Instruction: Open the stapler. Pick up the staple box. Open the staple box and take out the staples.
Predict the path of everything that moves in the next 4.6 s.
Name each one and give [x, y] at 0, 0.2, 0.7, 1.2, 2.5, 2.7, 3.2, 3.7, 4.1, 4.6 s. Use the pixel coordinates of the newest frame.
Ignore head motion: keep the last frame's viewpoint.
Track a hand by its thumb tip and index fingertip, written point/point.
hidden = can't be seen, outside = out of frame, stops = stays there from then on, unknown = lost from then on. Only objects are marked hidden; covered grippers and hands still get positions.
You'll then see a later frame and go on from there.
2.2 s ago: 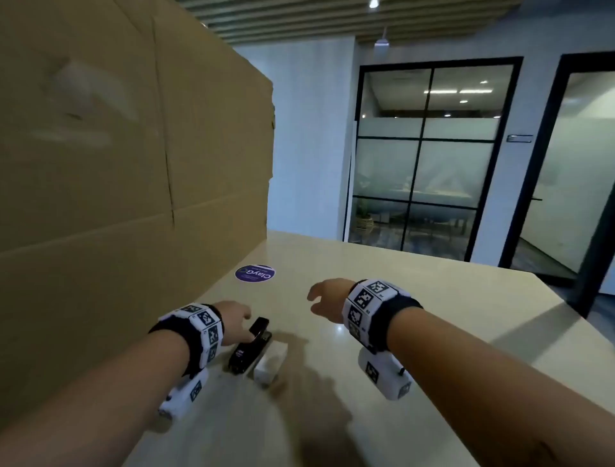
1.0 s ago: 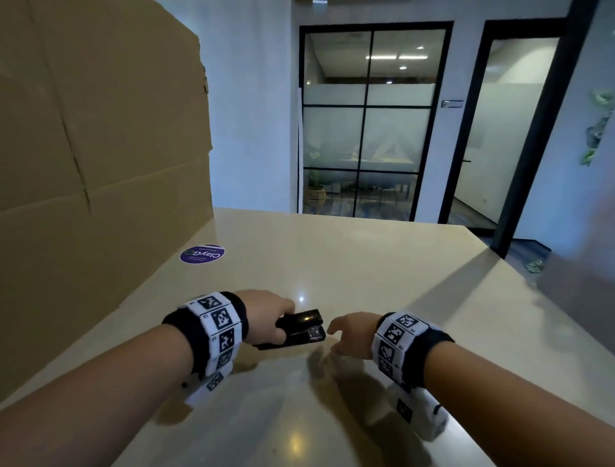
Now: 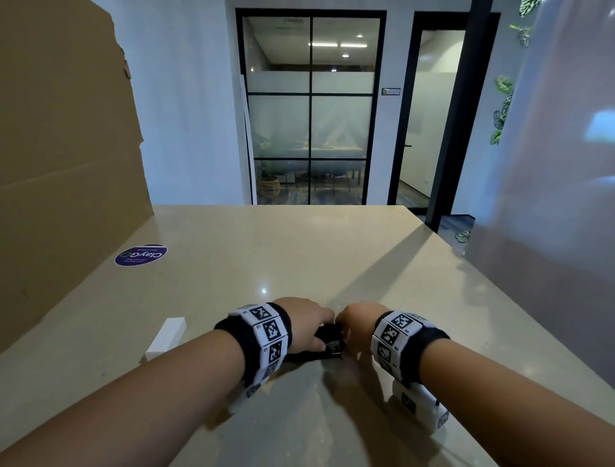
black stapler: [322, 347] [309, 345] [296, 346] [279, 350] [296, 350] stops
small white staple box: [166, 338] [166, 338] hidden hidden [298, 309] [307, 315] stops
left hand: [326, 346]/[327, 328] [317, 331]/[318, 312] [247, 326]/[249, 314] [241, 349]/[232, 337] [292, 315]/[303, 297] [300, 321]/[310, 301] [306, 320]/[308, 315] [307, 320]/[302, 315] [312, 323]/[309, 302] [311, 319]/[310, 295]
right hand: [349, 353]/[344, 341] [350, 358]/[347, 345] [350, 359]/[346, 343] [349, 360]/[346, 345] [323, 314]/[325, 296] [316, 315]/[302, 294] [309, 311]/[304, 295] [304, 315]/[303, 301] [313, 300]/[308, 301] [310, 302]/[298, 299]

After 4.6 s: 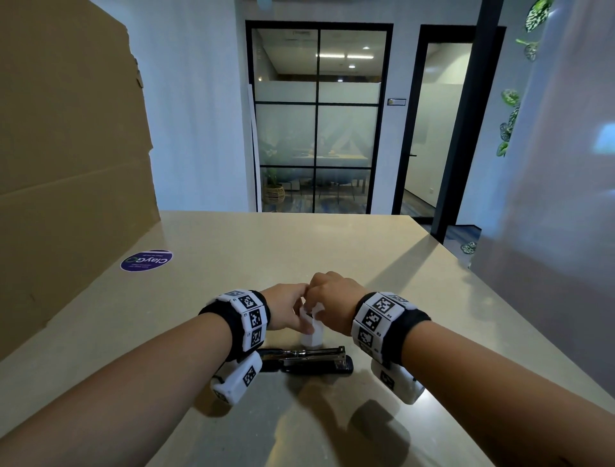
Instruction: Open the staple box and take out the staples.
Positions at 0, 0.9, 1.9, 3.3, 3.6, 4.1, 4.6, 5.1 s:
left hand: [315, 330]/[315, 305] [301, 308]/[305, 297] [304, 315]/[299, 311] [302, 313]/[302, 301] [303, 314]/[305, 304] [305, 312]/[306, 304] [306, 312]/[308, 303] [309, 308]/[309, 303]
right hand: [314, 313]/[303, 309] [310, 311]/[307, 298] [322, 315]/[301, 315] [305, 313]/[307, 308] [307, 306]/[309, 301] [311, 304]/[305, 299] [332, 269]/[319, 268] [313, 308]/[314, 307]

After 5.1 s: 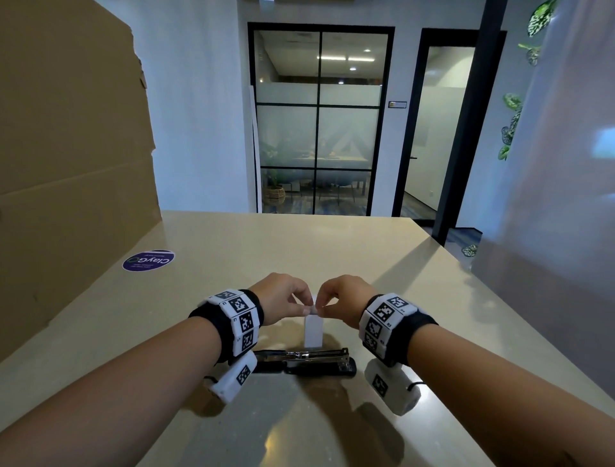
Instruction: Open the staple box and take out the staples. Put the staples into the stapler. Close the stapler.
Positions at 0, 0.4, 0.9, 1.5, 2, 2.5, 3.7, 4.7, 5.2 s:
black stapler: [302, 363] [302, 363] [302, 363] [302, 363] [302, 363] [302, 363] [302, 363] [283, 364] [283, 363]
left hand: [313, 309]/[312, 304] [305, 309]/[302, 303] [312, 319]/[309, 312] [312, 323]/[308, 288] [311, 323]/[309, 298] [310, 323]/[309, 308] [283, 351]/[282, 327] [257, 378]/[264, 357] [258, 377]/[263, 358]
right hand: [317, 309]/[317, 308] [318, 311]/[318, 309] [317, 313]/[316, 291] [310, 316]/[316, 310] [314, 311]/[314, 309] [317, 307]/[313, 309] [311, 324]/[308, 319] [330, 342]/[301, 327] [326, 348]/[301, 331]

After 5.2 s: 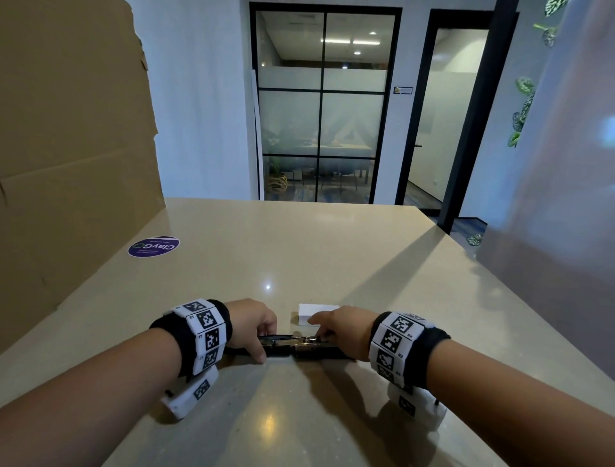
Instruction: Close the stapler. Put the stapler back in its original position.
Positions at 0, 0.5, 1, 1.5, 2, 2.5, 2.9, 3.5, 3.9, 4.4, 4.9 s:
black stapler: [293, 347] [294, 346] [308, 342] [336, 346] [341, 348] [321, 344] [294, 339] [243, 322] [181, 315] [135, 316] [136, 315]
small white staple box: [313, 314] [313, 314] [313, 314] hidden hidden hidden [322, 308] [310, 323] [248, 319] [177, 321] [173, 322]
left hand: [266, 361]/[271, 342] [263, 363]/[270, 341] [272, 314]/[269, 301] [343, 342]/[340, 329] [334, 347]/[346, 334] [306, 341]/[339, 316] [294, 336]/[315, 316] [255, 314]/[252, 298] [197, 308]/[204, 286] [157, 309]/[166, 287] [162, 308]/[165, 286]
right hand: [333, 333]/[308, 317] [340, 343]/[331, 326] [349, 344]/[346, 333] [360, 351]/[358, 336] [372, 362]/[367, 352] [350, 334]/[348, 313] [335, 328]/[318, 315] [316, 319]/[303, 309] [257, 315]/[248, 308] [192, 324]/[182, 317] [192, 324]/[174, 309]

